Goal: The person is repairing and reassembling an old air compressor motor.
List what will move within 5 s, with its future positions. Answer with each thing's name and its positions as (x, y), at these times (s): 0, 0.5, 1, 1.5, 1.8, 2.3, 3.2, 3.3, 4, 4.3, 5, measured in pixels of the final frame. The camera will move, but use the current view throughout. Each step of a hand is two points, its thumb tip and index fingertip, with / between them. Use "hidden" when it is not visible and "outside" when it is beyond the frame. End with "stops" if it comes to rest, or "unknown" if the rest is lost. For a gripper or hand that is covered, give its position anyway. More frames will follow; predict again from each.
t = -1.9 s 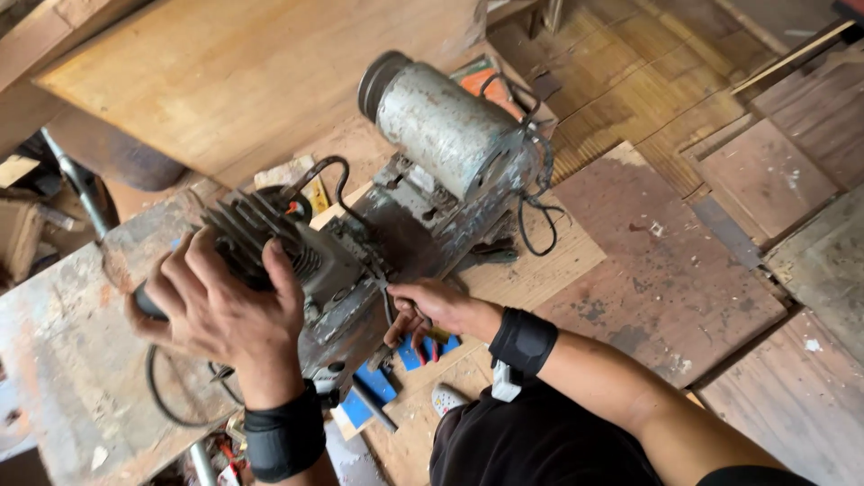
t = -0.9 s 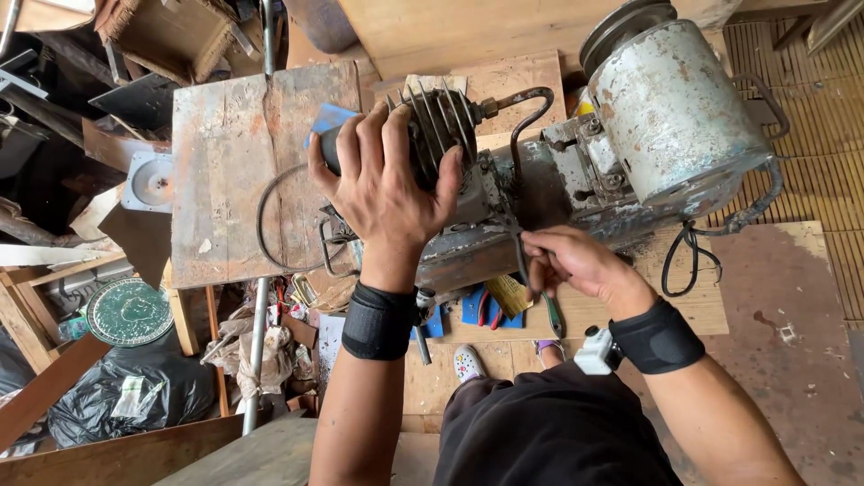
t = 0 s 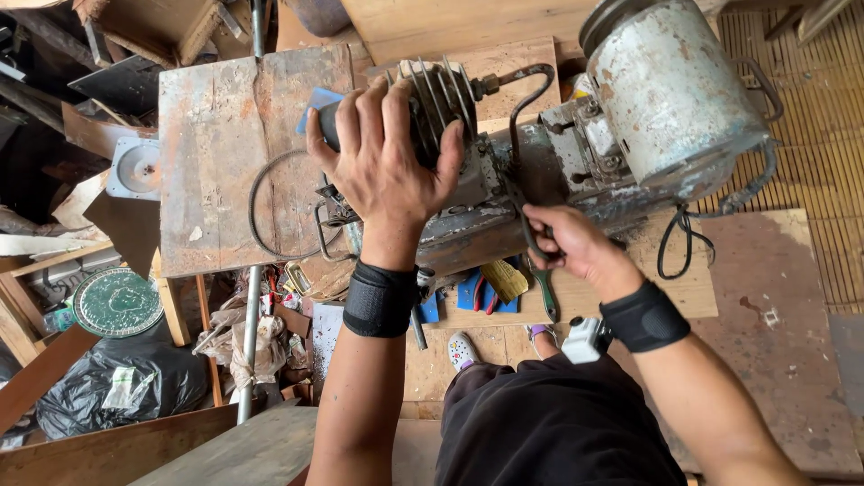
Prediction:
dark metal long-nose pliers: (527, 220) (519, 237) (507, 237) (505, 242) (532, 236) (515, 248) (519, 244) (512, 247) (504, 237) (521, 233) (527, 231)
left hand: (453, 118)/(402, 86) (455, 120)/(402, 89) (457, 120)/(406, 89) (456, 123)/(406, 91) (455, 123)/(406, 90) (455, 127)/(400, 96) (446, 145)/(389, 108) (446, 145)/(387, 107) (452, 142)/(394, 102) (450, 137)/(391, 98) (456, 130)/(406, 97)
right hand: (531, 209)/(543, 235) (527, 228)/(534, 258) (520, 228)/(529, 256) (512, 233)/(519, 260) (529, 220)/(540, 244) (516, 225)/(522, 252) (517, 236)/(517, 249) (509, 239)/(508, 251) (518, 220)/(496, 252) (523, 221)/(516, 249) (524, 227)/(519, 247)

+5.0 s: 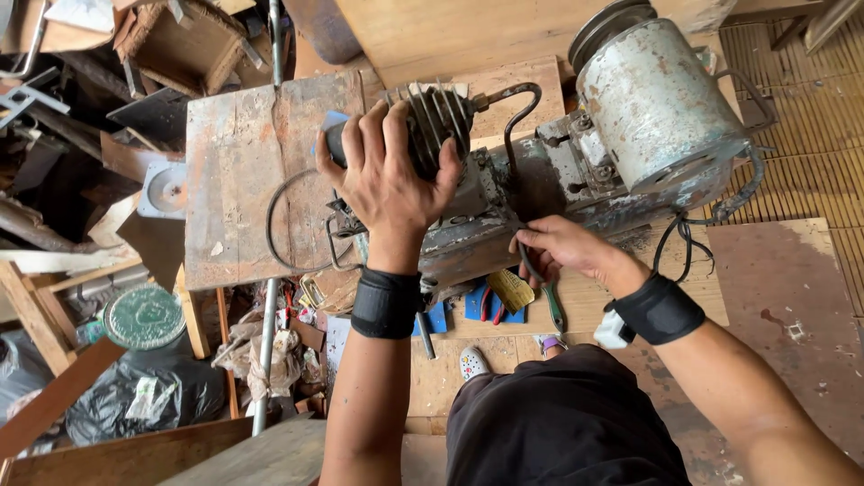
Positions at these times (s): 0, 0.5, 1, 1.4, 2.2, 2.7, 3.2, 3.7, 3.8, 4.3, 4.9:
dark metal long-nose pliers: (522, 238) (496, 244) (508, 245) (498, 244) (487, 251) (490, 249) (518, 239) (504, 247) (496, 242) (505, 240) (503, 244)
right hand: (520, 234)/(515, 254) (491, 244)/(481, 261) (503, 244)/(496, 259) (499, 230)/(492, 247) (486, 242)/(480, 254) (484, 249)/(480, 260) (514, 234)/(512, 249) (502, 244)/(487, 250) (498, 242)/(480, 250) (506, 235)/(494, 249) (505, 254)/(488, 248)

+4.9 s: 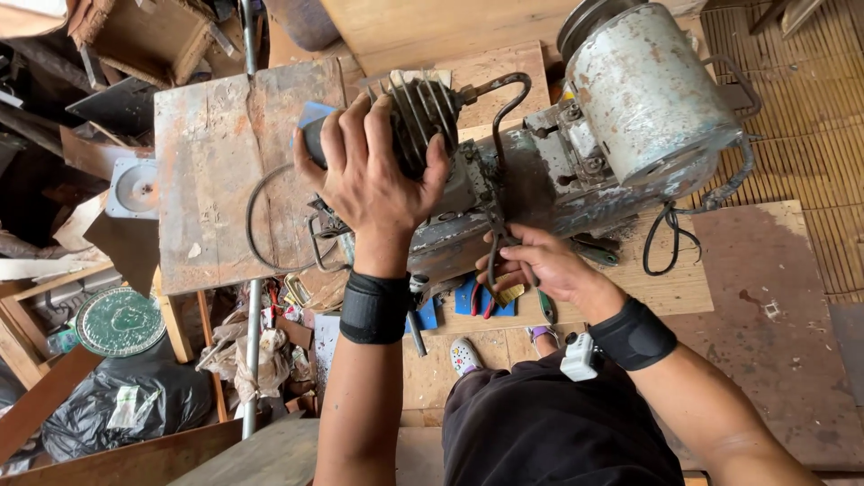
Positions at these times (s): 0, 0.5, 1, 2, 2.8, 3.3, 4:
dark metal long-nose pliers: (501, 238) (495, 237) (506, 235) (520, 228) (530, 226) (527, 236) (506, 266)
left hand: (437, 130)/(384, 100) (438, 132)/(386, 100) (434, 135)/(383, 105) (438, 137)/(386, 104) (426, 255)/(409, 230) (417, 234)/(416, 232) (410, 238)/(405, 233)
right hand: (503, 248)/(485, 242) (500, 234)/(486, 243) (512, 243)/(497, 247) (527, 234)/(517, 240) (528, 233)/(523, 232) (530, 247)/(524, 247) (510, 272)/(511, 279)

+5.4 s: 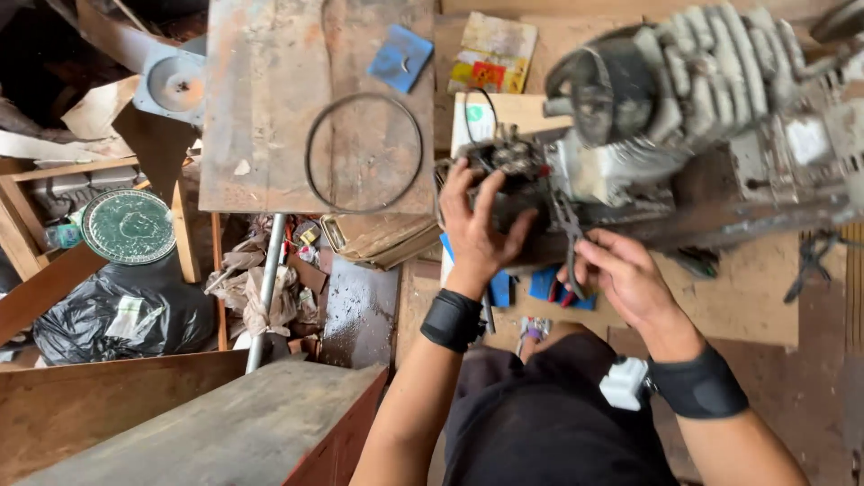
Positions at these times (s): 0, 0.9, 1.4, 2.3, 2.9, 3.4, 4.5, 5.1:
dark metal long-nose pliers: (572, 236) (571, 240) (567, 235) (550, 228) (547, 218) (556, 216) (568, 223) (553, 227)
left hand: (525, 209)/(498, 174) (538, 213)/(488, 173) (523, 207)/(489, 175) (485, 219)/(498, 168) (487, 211)/(499, 154) (488, 208)/(494, 155) (505, 208)/(504, 163) (518, 219)/(505, 170)
right hand: (583, 248)/(575, 259) (585, 239)/(575, 252) (577, 232)/(560, 257) (567, 224)/(522, 240) (567, 208)/(530, 236) (575, 207)/(551, 248) (571, 219)/(546, 250) (570, 215)/(535, 238)

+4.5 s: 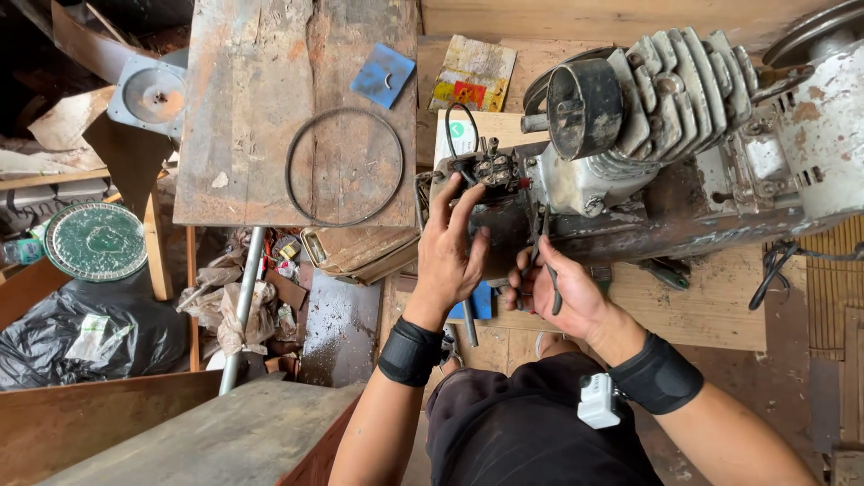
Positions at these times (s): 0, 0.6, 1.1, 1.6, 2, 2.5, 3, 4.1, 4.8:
dark metal long-nose pliers: (541, 243) (528, 246) (551, 259) (541, 267) (570, 291) (584, 303) (614, 300) (591, 281) (591, 281)
left hand: (479, 230)/(477, 187) (492, 241)/(478, 194) (477, 239)/(463, 197) (479, 246)/(462, 200) (471, 241)/(459, 195) (472, 242)/(462, 194) (465, 236)/(456, 199) (660, 151)/(682, 66) (654, 139)/(661, 71)
right hand: (544, 239)/(521, 270) (543, 234)/(510, 257) (558, 237)/(547, 276) (545, 270)/(524, 285) (569, 289)/(551, 299) (578, 318)/(570, 326) (612, 310)/(612, 318) (719, 100)/(715, 70) (704, 84)/(678, 82)

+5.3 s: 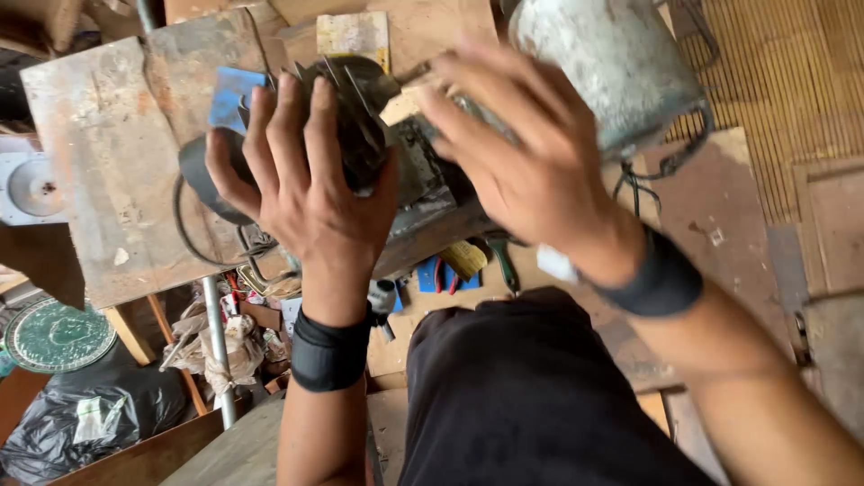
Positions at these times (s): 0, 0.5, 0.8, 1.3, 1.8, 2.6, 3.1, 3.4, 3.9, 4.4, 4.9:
dark metal long-nose pliers: (513, 242) (513, 242) (512, 248) (509, 261) (487, 193) (514, 115) (506, 106) (487, 120) (461, 133) (456, 132) (462, 140)
left hand: (384, 138)/(328, 82) (396, 143)/(342, 92) (393, 140)/(335, 94) (404, 125)/(356, 80) (403, 155)/(355, 92) (405, 157)/(366, 85) (404, 158)/(364, 89) (404, 161)/(365, 89) (402, 160)/(367, 90) (398, 170)/(364, 90) (392, 168)/(351, 92)
right hand: (432, 137)/(421, 103) (524, 273)/(527, 264) (522, 256)/(516, 226) (532, 273)/(530, 268) (516, 196)/(515, 226) (512, 103)/(557, 109) (514, 72)/(560, 94) (471, 85)/(516, 123) (432, 110)/(480, 178) (456, 129)/(479, 188) (474, 153)/(480, 198)

